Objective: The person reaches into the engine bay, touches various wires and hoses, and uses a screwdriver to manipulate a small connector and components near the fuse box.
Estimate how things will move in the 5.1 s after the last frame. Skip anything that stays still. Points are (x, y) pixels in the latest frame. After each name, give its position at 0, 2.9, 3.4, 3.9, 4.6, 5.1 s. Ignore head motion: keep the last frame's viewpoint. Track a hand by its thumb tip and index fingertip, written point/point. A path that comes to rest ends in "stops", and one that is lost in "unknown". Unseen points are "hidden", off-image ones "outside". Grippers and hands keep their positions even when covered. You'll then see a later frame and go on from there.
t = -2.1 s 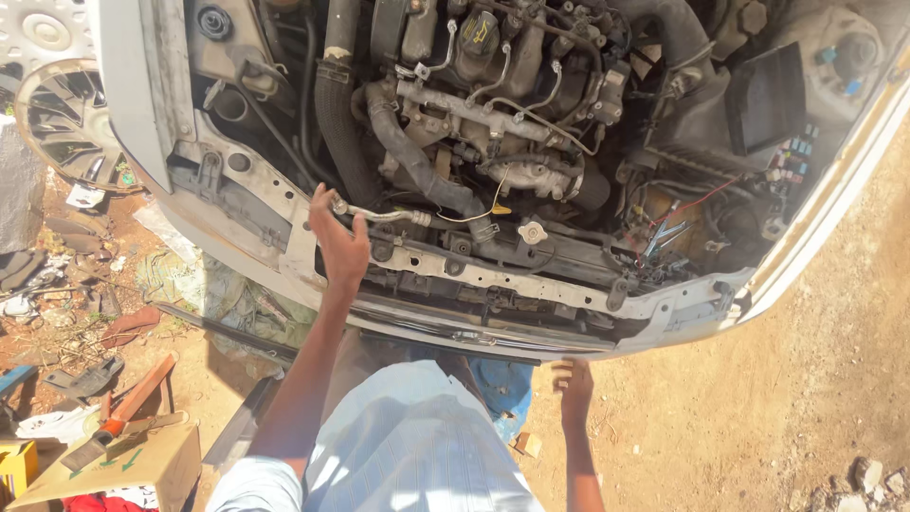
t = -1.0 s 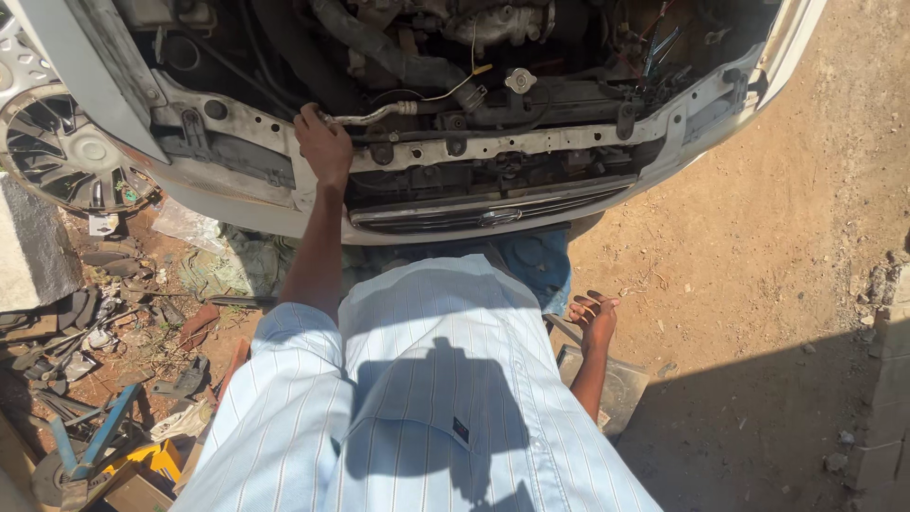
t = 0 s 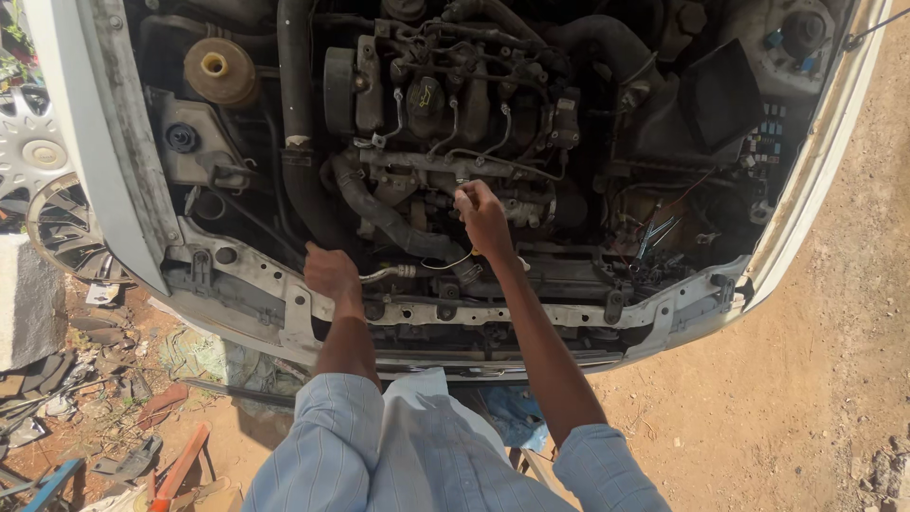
right hand: (459, 195)/(456, 197) (598, 314)/(598, 334) (583, 313)/(584, 334) (582, 315)/(586, 340) (581, 310)/(585, 333) (581, 310)/(583, 333)

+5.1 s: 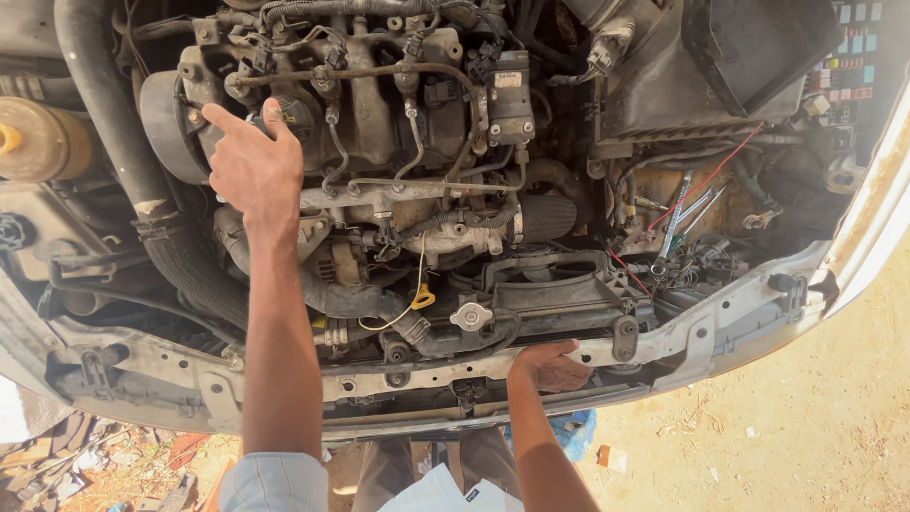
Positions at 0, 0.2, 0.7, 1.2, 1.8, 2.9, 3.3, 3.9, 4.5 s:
left hand: (271, 102)/(211, 114) (302, 84)/(245, 97) (298, 102)/(219, 79) (297, 130)/(312, 75) (326, 124)/(264, 102) (330, 96)/(285, 86) (337, 116)/(312, 78) (320, 92)/(288, 78) (318, 116)/(268, 114)

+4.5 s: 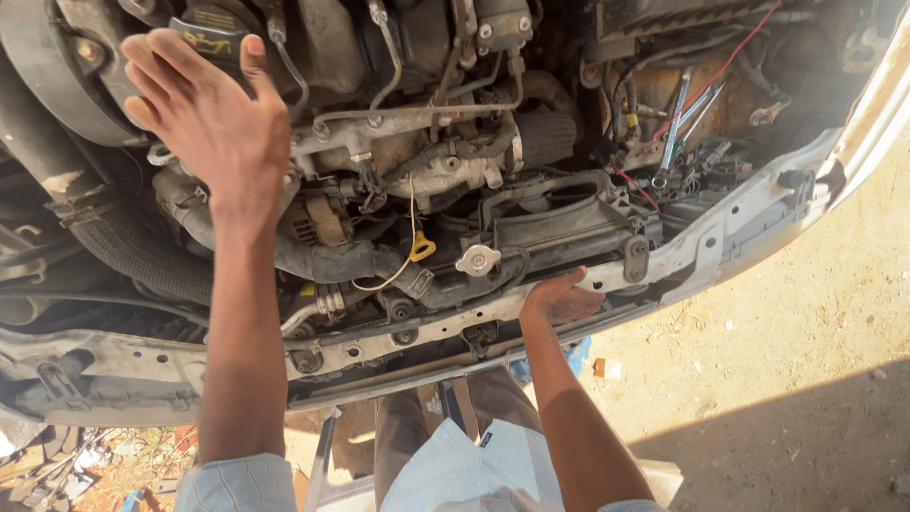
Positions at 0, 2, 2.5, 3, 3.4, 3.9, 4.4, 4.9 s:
right hand: (585, 268)/(595, 292) (594, 258)/(609, 282) (594, 255)/(606, 275) (593, 254)/(605, 276) (594, 252)/(599, 268) (603, 247)/(602, 261) stops

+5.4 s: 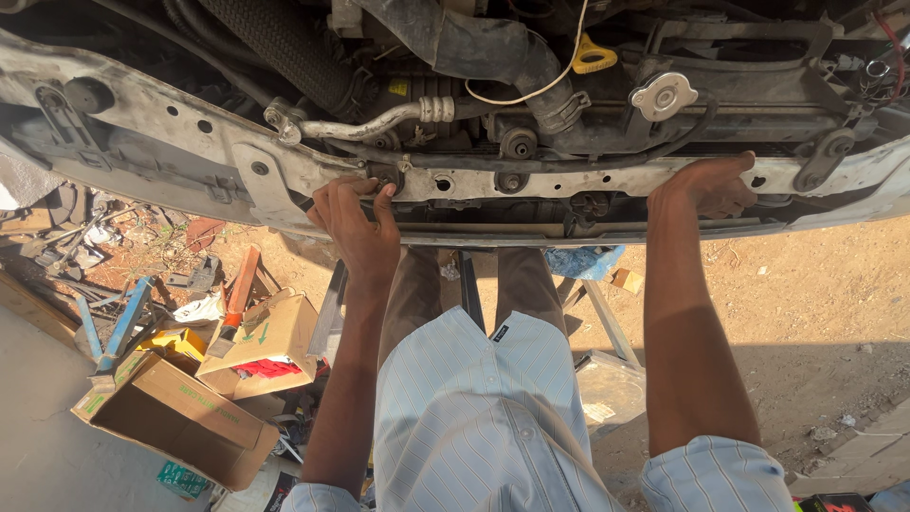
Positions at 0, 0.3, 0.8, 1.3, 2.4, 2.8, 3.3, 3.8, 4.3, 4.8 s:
left hand: (391, 185)/(375, 188) (386, 192)/(377, 186) (386, 190)/(377, 183) (386, 201)/(384, 184) (382, 197)/(361, 183) (379, 197)/(377, 182) (473, 87)/(466, 51) outside outside outside
right hand: (751, 156)/(731, 184) (750, 154)/(727, 181) (749, 153)/(729, 182) (753, 152)/(732, 180) (752, 152)/(732, 180) (745, 154)/(726, 183) (728, 160)/(712, 188) (719, 166)/(715, 200) stops

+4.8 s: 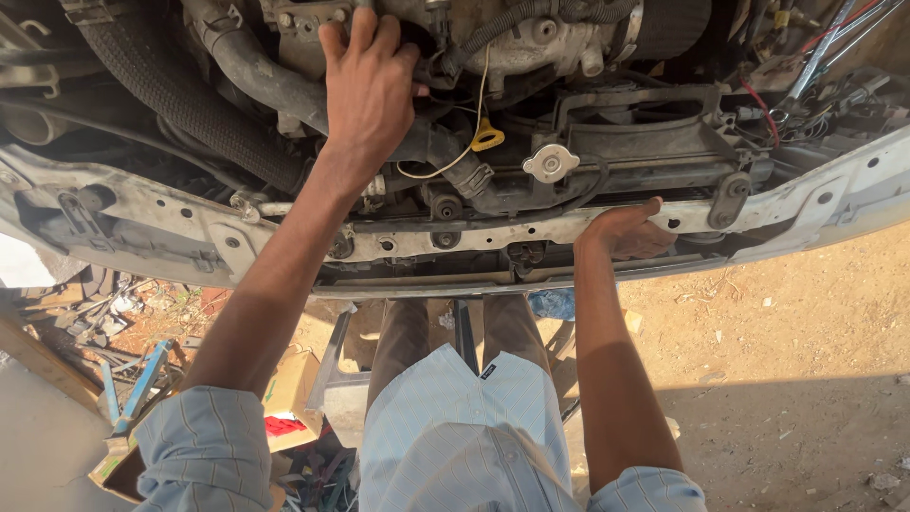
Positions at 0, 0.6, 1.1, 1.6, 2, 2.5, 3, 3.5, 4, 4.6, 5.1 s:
left hand: (417, 83)/(404, 60) (345, 125)/(339, 101) (397, 50)/(406, 37) (397, 68)/(385, 34) (367, 58)/(373, 17) (376, 64)/(352, 8) (371, 59)/(363, 28) (366, 64)/(365, 35) unknown
right hand: (662, 200)/(663, 227) (671, 200)/(667, 224) (682, 196)/(679, 221) (683, 203)/(683, 221) (465, 105)/(464, 70) (404, 71)/(397, 41) (398, 74)/(392, 45) (394, 72)/(386, 44) (396, 69)/(381, 44) (407, 67)/(386, 37) (402, 64)/(393, 44)

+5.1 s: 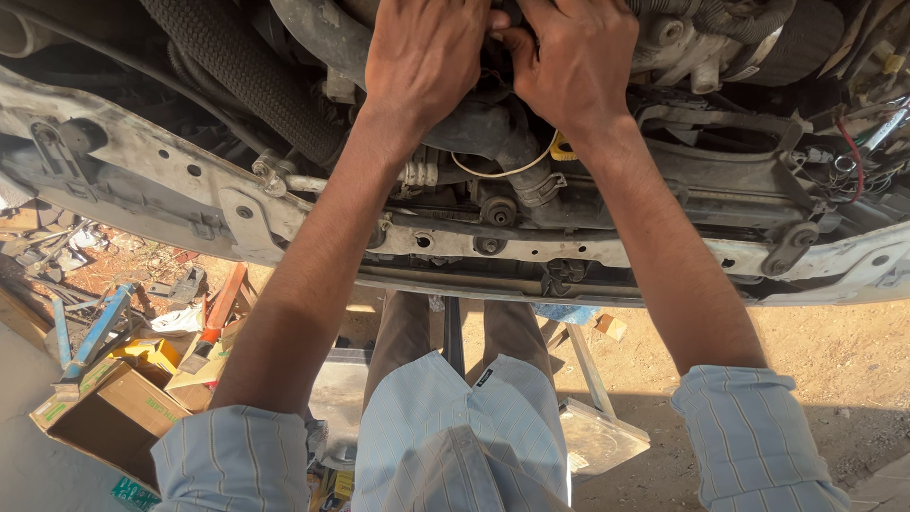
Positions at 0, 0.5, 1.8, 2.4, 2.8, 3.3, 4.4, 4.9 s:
left hand: (465, 9)/outside (471, 3)/outside outside outside outside outside outside outside
right hand: (515, 26)/outside (516, 23)/outside (509, 28)/outside (526, 20)/outside (746, 199)/(764, 181) (721, 182)/(732, 173) (713, 189)/(716, 184) (701, 192)/(703, 188)

